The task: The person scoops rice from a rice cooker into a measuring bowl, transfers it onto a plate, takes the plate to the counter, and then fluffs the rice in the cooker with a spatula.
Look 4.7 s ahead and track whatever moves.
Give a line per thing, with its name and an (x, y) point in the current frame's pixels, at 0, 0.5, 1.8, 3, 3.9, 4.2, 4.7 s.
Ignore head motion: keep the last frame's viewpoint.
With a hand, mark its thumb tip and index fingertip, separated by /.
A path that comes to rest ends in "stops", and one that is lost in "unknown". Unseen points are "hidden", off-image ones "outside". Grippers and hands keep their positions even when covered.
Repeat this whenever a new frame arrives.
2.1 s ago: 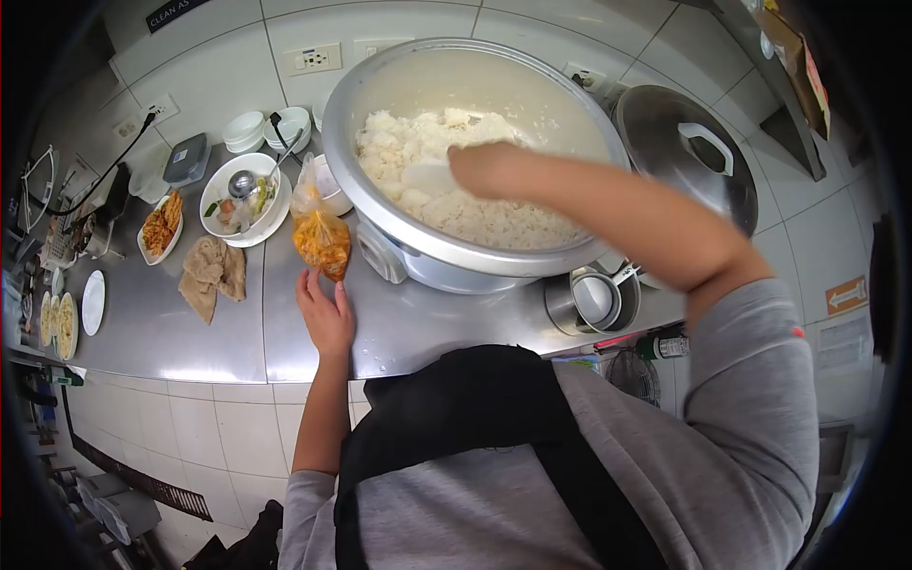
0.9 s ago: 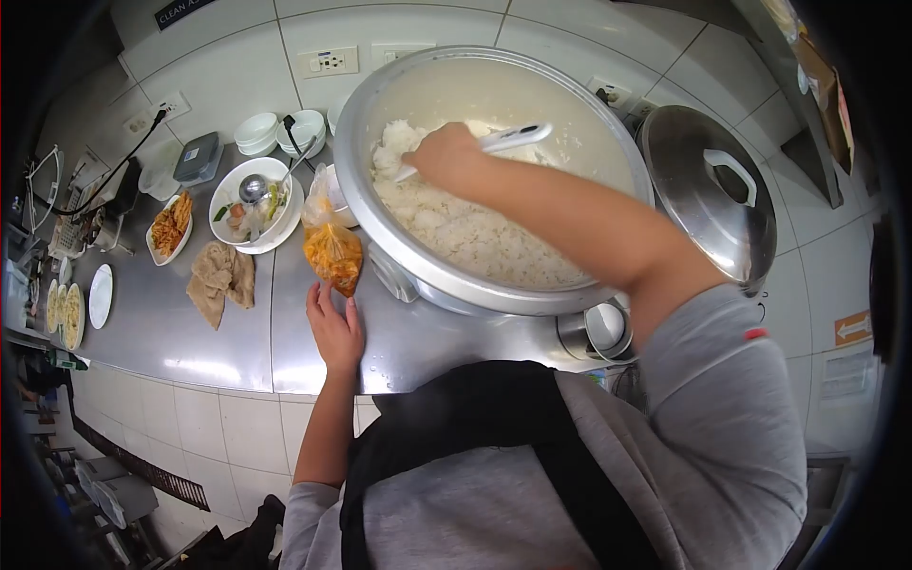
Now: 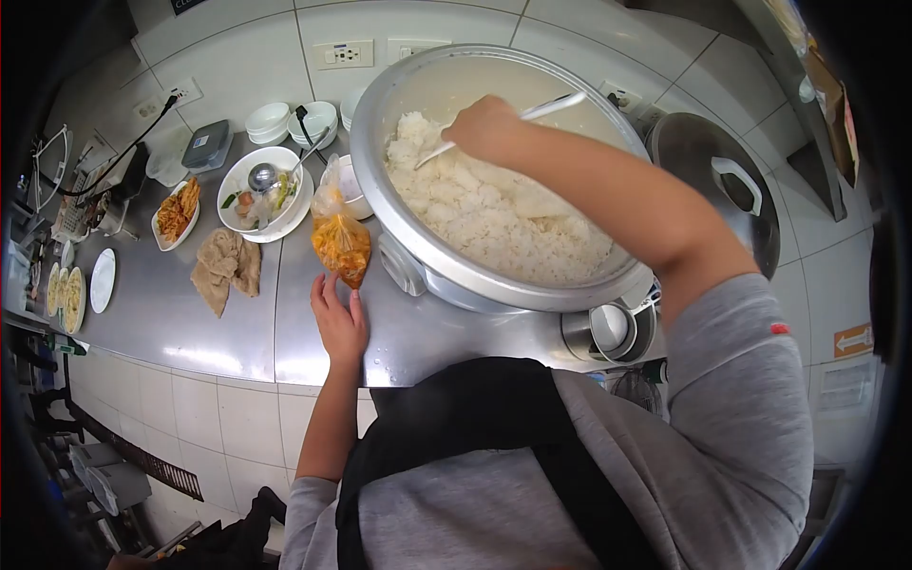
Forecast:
white plastic rice paddle: (484, 130) (508, 156) (464, 131) (476, 149) (498, 191) (519, 206) (552, 218)
right hand: (477, 140)/(468, 141) (496, 170)/(484, 162) (452, 131)/(448, 133) (461, 175)/(452, 170) (481, 209)/(468, 197) (501, 218)/(492, 206) (544, 219)/(528, 205)

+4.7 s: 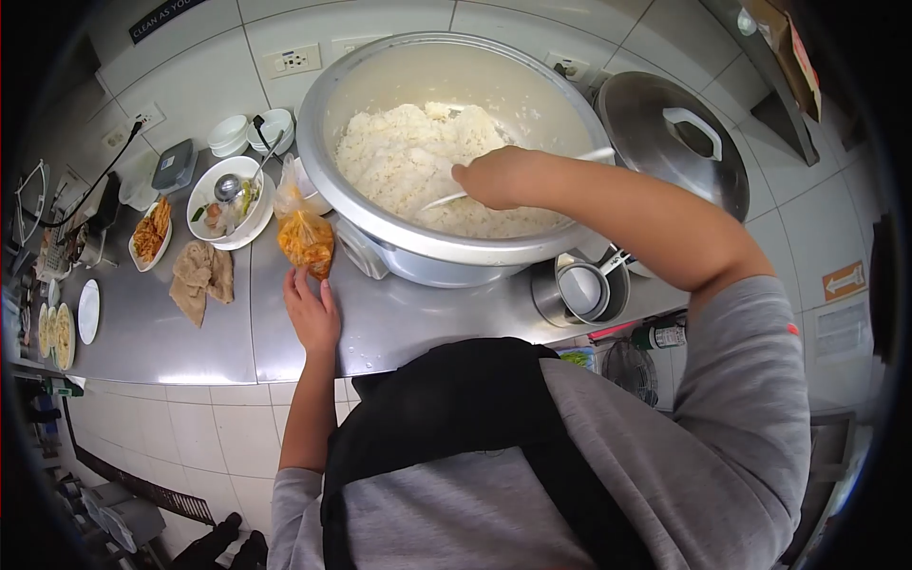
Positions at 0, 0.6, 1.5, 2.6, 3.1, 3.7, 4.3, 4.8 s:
white plastic rice paddle: (499, 182) (491, 107) (522, 117) (591, 88) (625, 63) (472, 8) (183, 282) (128, 258)
large metal inner pot of rice: (456, 151) (456, 151) (456, 151) (456, 148) (448, 123) (278, 344) (204, 429) (154, 380)
left hand: (324, 282)/(305, 266) (324, 282)/(303, 265) (319, 283)/(300, 267) (322, 175)/(324, 186) (247, 136)/(261, 154) (136, 509)/(150, 480) (186, 541)/(189, 528) (150, 486)/(150, 472)
right hand: (490, 183)/(475, 174) (463, 111)/(475, 105) (506, 113)/(508, 107) (565, 81)/(570, 94) (607, 50)/(608, 68) (439, 7)/(460, 41) (171, 303)/(191, 291) (124, 272)/(134, 266)

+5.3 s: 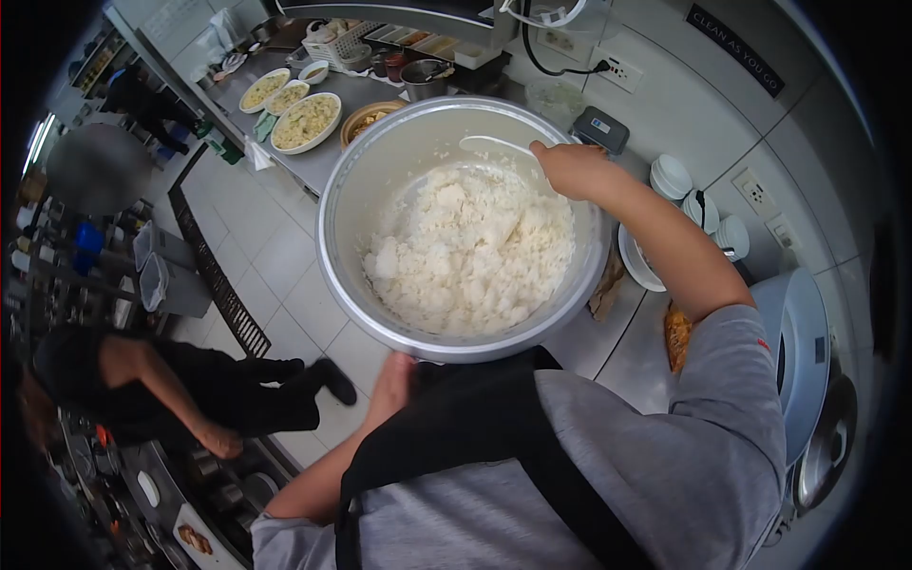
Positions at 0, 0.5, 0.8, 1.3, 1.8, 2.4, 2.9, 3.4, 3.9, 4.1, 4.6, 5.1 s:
white plastic rice paddle: (536, 154) (450, 181) (452, 164) (459, 179) (443, 211) (439, 209) (469, 219) (504, 179) (504, 172) (499, 156) (506, 166) (419, 207)
large metal inner pot of rice: (465, 231) (439, 214) (420, 212) (430, 212) (413, 194) (410, 182) (407, 181) (411, 179) (429, 207) stops
left hand: (378, 344)/(397, 353) (340, 184)/(331, 163) (335, 186)/(326, 164) (335, 179)/(332, 166) (339, 179)/(347, 143) (329, 191)/(342, 168) (331, 192)/(341, 164) (330, 191)/(344, 168) (384, 117)/(397, 111) stops
right hand: (556, 172)/(546, 161) (449, 173)/(463, 177) (452, 174)/(458, 174) (471, 193)/(479, 184) (431, 250)/(457, 196) (421, 232)/(449, 187) (464, 229)/(478, 190) (497, 175)/(514, 182) (491, 189)/(514, 171) (484, 161)/(499, 162) (500, 163)/(505, 163) (408, 212)/(432, 204)

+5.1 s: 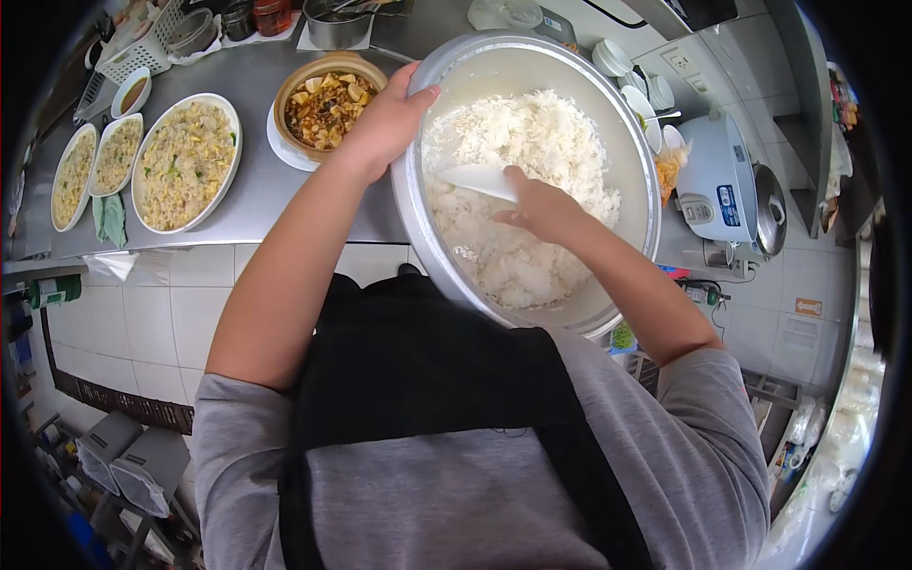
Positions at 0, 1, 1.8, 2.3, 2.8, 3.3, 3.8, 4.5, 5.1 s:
white plastic rice paddle: (506, 185) (500, 185) (520, 183) (514, 192) (500, 177) (504, 238) (497, 149) (540, 127) (548, 168)
large metal inner pot of rice: (524, 187) (531, 190) (531, 189) (531, 190) (536, 187) (549, 201) (548, 197) stops
left hand: (439, 86)/(425, 73) (416, 117)/(418, 99) (416, 117)/(415, 98) (423, 106)/(427, 95) (431, 87)/(431, 87) (450, 146)/(429, 122) (459, 134)/(443, 124) (466, 95)/(457, 92) (450, 138)/(451, 132)
right hand: (509, 198)/(509, 174) (472, 189)/(489, 162) (503, 177)/(517, 157) (488, 190)/(502, 168) (480, 183)/(495, 160) (484, 238)/(496, 211) (490, 153)/(500, 143) (549, 145)/(549, 137) (561, 183)/(539, 152)

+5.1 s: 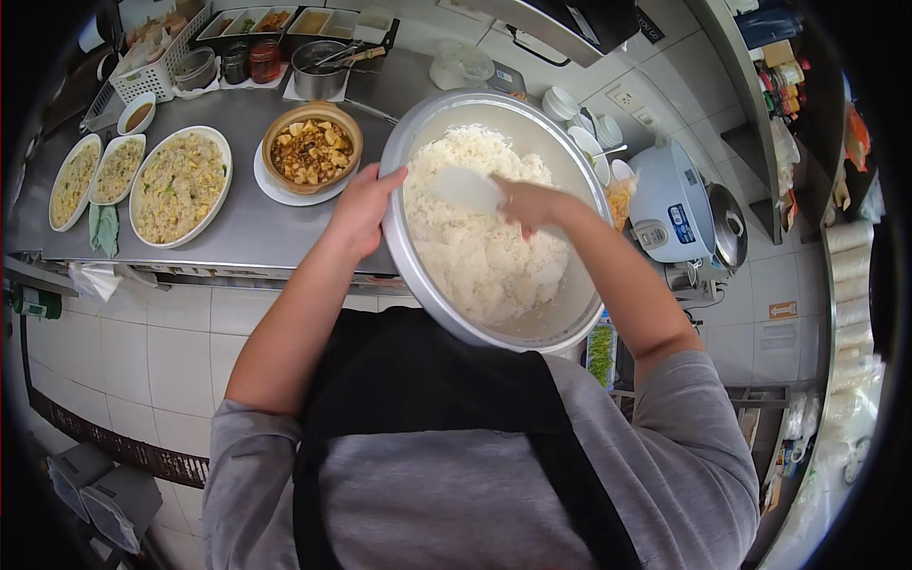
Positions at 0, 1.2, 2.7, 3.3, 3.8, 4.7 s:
white plastic rice paddle: (494, 197) (518, 161) (471, 215) (507, 156) (525, 187) (532, 120)
large metal inner pot of rice: (496, 221) (487, 199) stops
left hand: (406, 167)/(408, 165) (284, 222)/(280, 216) (287, 217)/(272, 197) stops
right hand: (507, 208)/(487, 184) (513, 165)/(512, 153) (485, 221)/(483, 205) (502, 158)/(494, 153) (553, 193)/(536, 177) (512, 99)/(514, 111)

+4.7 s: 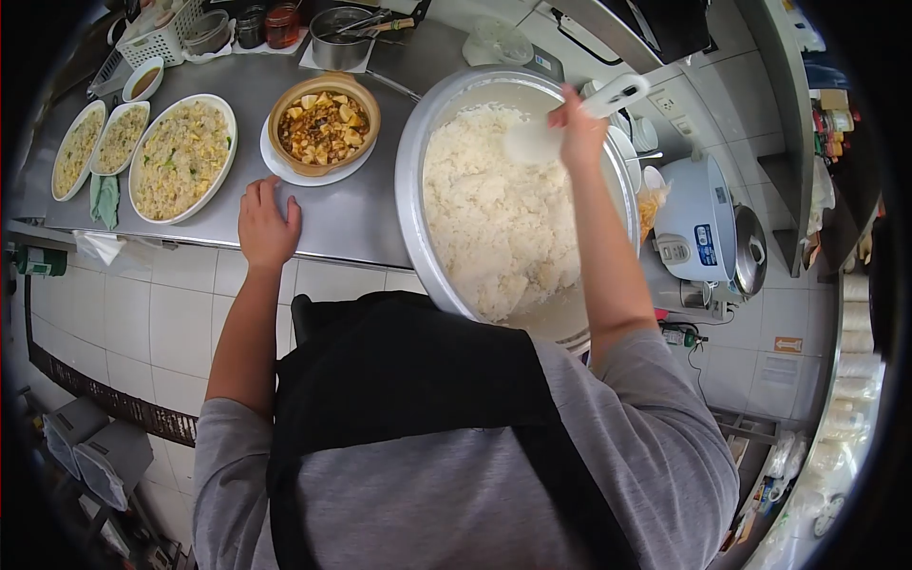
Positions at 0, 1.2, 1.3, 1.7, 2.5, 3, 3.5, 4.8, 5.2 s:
white plastic rice paddle: (570, 120) (555, 126) (548, 132) (538, 174) (560, 116) (549, 147) (518, 193) (521, 122) (563, 167)
right hand: (552, 93)/(551, 107) (556, 102)/(556, 114) (533, 116)/(537, 131) (519, 166)/(522, 180) (546, 98)/(553, 107) (530, 137)/(535, 150) (509, 169)/(513, 190) (488, 94)/(482, 123) (527, 135)/(525, 171)

